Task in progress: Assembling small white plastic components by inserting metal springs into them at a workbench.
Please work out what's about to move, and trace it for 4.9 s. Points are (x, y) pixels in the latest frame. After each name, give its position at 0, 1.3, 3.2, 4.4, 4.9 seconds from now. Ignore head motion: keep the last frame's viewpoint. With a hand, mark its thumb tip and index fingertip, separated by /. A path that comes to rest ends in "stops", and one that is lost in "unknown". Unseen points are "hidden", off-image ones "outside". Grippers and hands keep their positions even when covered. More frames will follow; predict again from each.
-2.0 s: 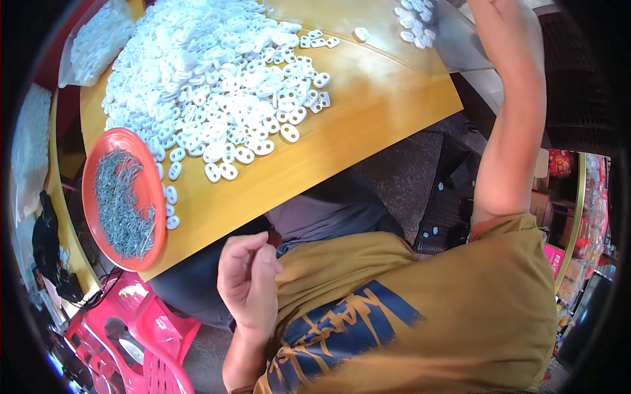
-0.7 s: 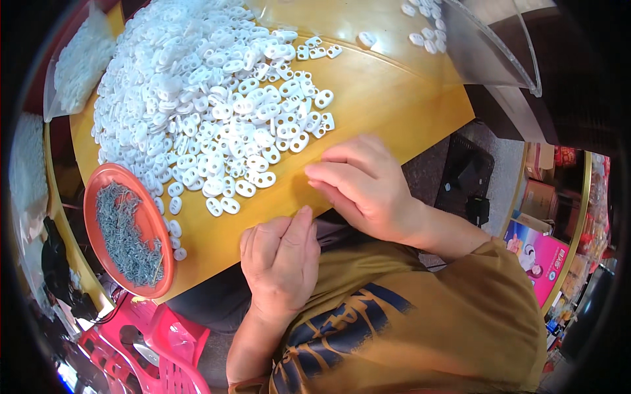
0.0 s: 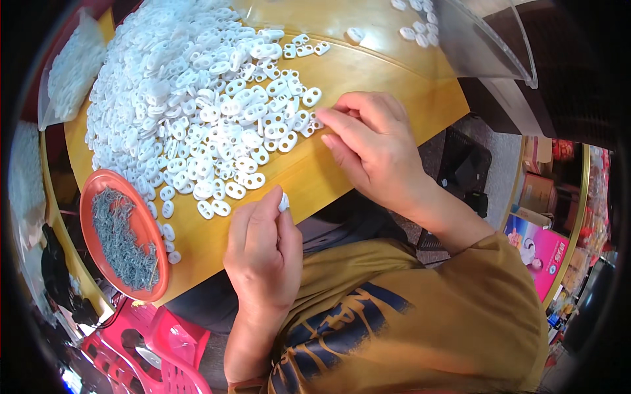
white plastic two-hole slider insert: (317, 121) (254, 251) (220, 292) hidden hidden
white oval plastic shell: (284, 203) (276, 189) stops
small metal spring: hidden hidden hidden (181, 313) (228, 317)
left hand: (282, 215)/(276, 193) (258, 261)/(248, 247) (219, 295)/(219, 282) (189, 308)/(181, 302) (237, 314)/(231, 317)
right hand: (335, 139)/(330, 120) (270, 252)/(267, 250) (146, 235)/(148, 227) (190, 312)/(178, 302) (238, 322)/(230, 313)

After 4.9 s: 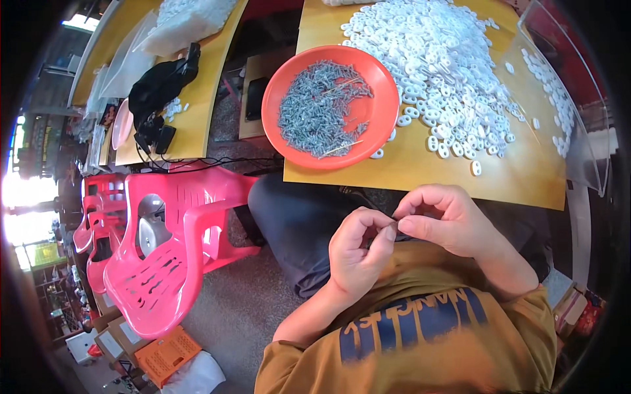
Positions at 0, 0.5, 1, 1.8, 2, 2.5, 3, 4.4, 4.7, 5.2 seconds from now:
white plastic two-hole slider insert: hidden hidden (409, 337) (403, 331) (402, 329) (403, 329) (406, 331) (405, 335) (397, 312) (391, 258)
small metal spring: (396, 221) (411, 292) (430, 352) (421, 346) (419, 344) (416, 340) (417, 341) hidden hidden (404, 259)
left hand: (392, 228)/(388, 226) (405, 284)/(401, 290) (405, 342)/(411, 315) (395, 335)/(406, 318) (394, 333)/(404, 316) (395, 329)/(409, 322) (401, 331)/(414, 323) (395, 338)/(413, 322) (390, 314)/(403, 301) (384, 264)/(394, 241)
right hand: (404, 228)/(400, 218) (423, 294)/(416, 289) (441, 354)/(435, 351) (430, 347)/(427, 344) unknown

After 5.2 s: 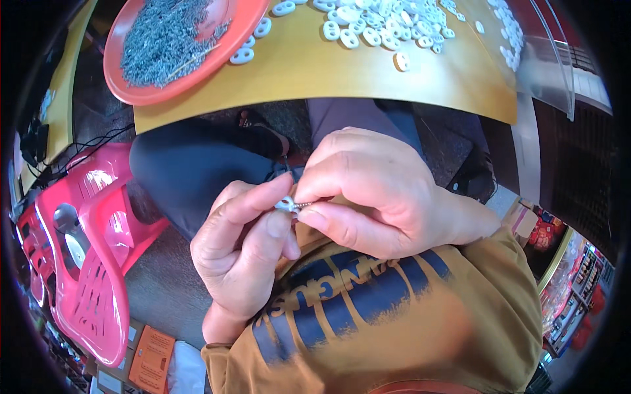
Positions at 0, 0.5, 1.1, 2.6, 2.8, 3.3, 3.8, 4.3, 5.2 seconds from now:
white plastic two-hole slider insert: (286, 205) (303, 156) (324, 73) (329, 79) (324, 80) (322, 78) (319, 78) (314, 83) (326, 93)
white oval plastic shell: (401, 62) (401, 62) (402, 57) (373, 77) (373, 69) (350, 56) (353, 55) (356, 72) (360, 85)
small metal spring: (302, 205) (318, 135) (333, 71) (340, 77) (336, 78) (332, 71) (327, 70) (322, 75) (341, 89)
left hand: (279, 215)/(281, 177) (289, 169)/(304, 126) (314, 78)/(315, 51) (323, 85)/(321, 55) (315, 83)/(311, 54) (318, 84)/(310, 53) (314, 84)/(297, 54) (308, 88)/(295, 59) (314, 101)/(316, 67)
right hand: (314, 215)/(315, 200) (326, 155)/(332, 148) (406, 64)/(419, 51) (398, 64)/(367, 52) (398, 51)/(371, 47) (386, 44)/(346, 34) (383, 39)/(344, 33) (386, 61)/(345, 55) (382, 76)/(357, 59)

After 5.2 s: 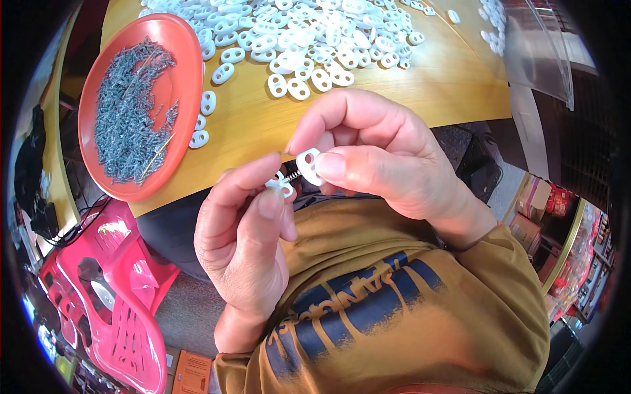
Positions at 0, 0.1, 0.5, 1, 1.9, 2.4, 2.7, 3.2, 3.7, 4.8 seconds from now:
white plastic two-hole slider insert: (279, 185) (278, 185) (279, 185) (283, 184) (288, 187) (289, 190) (292, 193) (293, 196) (299, 203) (296, 201)
white oval plastic shell: (312, 166) (309, 167) (306, 165) (306, 168) (300, 173) (294, 174) (294, 177) (295, 180) (300, 190) (295, 192)
left hand: (268, 199)/(263, 156) (268, 198)/(263, 157) (269, 198)/(262, 159) (278, 194)/(261, 159) (288, 200)/(260, 161) (281, 208)/(260, 178) (284, 208)/(258, 165) (285, 214)/(270, 162) (288, 224)/(268, 178) (291, 216)/(270, 187)
right hand: (326, 166)/(298, 147) (324, 165)/(295, 149) (321, 168)/(291, 150) (322, 174)/(297, 151) (320, 184)/(288, 164) (318, 183)/(290, 164) (314, 203)/(281, 169) (315, 208)/(282, 169) (318, 217)/(275, 178) (318, 212)/(269, 176)

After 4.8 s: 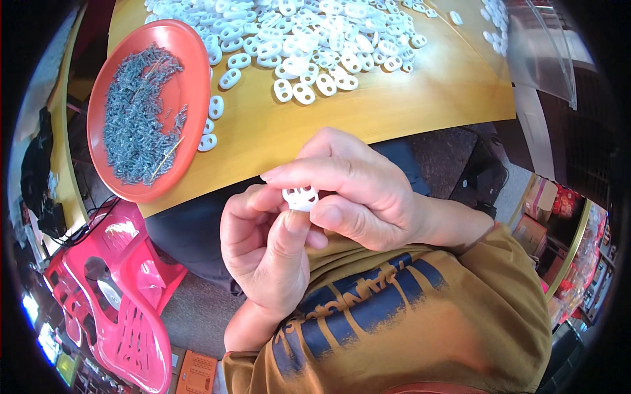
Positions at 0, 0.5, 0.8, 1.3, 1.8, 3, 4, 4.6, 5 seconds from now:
white plastic two-hole slider insert: (301, 202) (298, 207) (295, 196) (318, 176) hidden hidden hidden hidden hidden
white oval plastic shell: (300, 193) (297, 205) (296, 190) (317, 171) hidden hidden hidden hidden hidden
left hand: (296, 216)/(276, 189) (302, 222)/(280, 198) (293, 213)/(272, 190) (281, 203)/(264, 174) (301, 191)/(299, 172) (276, 130)/(276, 93) (295, 115)/(299, 78) (326, 68)/(332, 50) (333, 55)/(336, 43)
right hand: (322, 213)/(274, 178) (316, 215)/(284, 191) (312, 201)/(277, 174) (339, 175)/(310, 145) unknown

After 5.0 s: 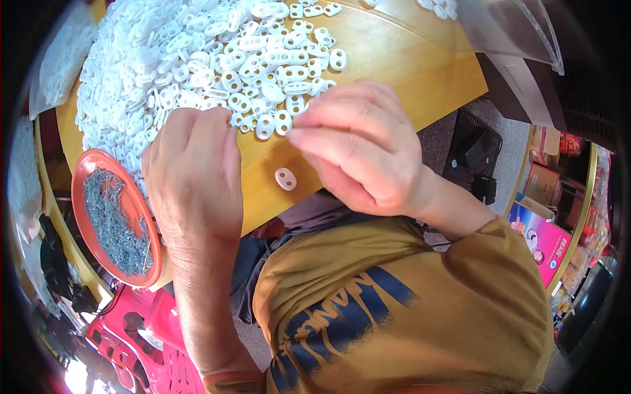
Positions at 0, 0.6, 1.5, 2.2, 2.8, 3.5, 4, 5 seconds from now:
white plastic two-hole slider insert: hidden (228, 193) (246, 268) (200, 289) (183, 286) (185, 281) (185, 279) (195, 281)
small metal spring: hidden hidden hidden hidden (181, 291) (184, 285) (185, 281) (192, 283)
left hand: (228, 133)/(226, 118) (226, 204)/(210, 200) (248, 274)/(241, 263) (204, 295)/(192, 281) (181, 295)/(168, 269) (183, 293)/(172, 272) (183, 288)/(171, 267) (200, 287)/(183, 276)
right hand: (315, 150)/(306, 137) (301, 170)/(279, 165) (133, 206)/(136, 201) (133, 250)/(130, 246) (194, 287)/(175, 283) (195, 276)/(183, 279) (197, 275)/(185, 275) (209, 276)/(197, 283)

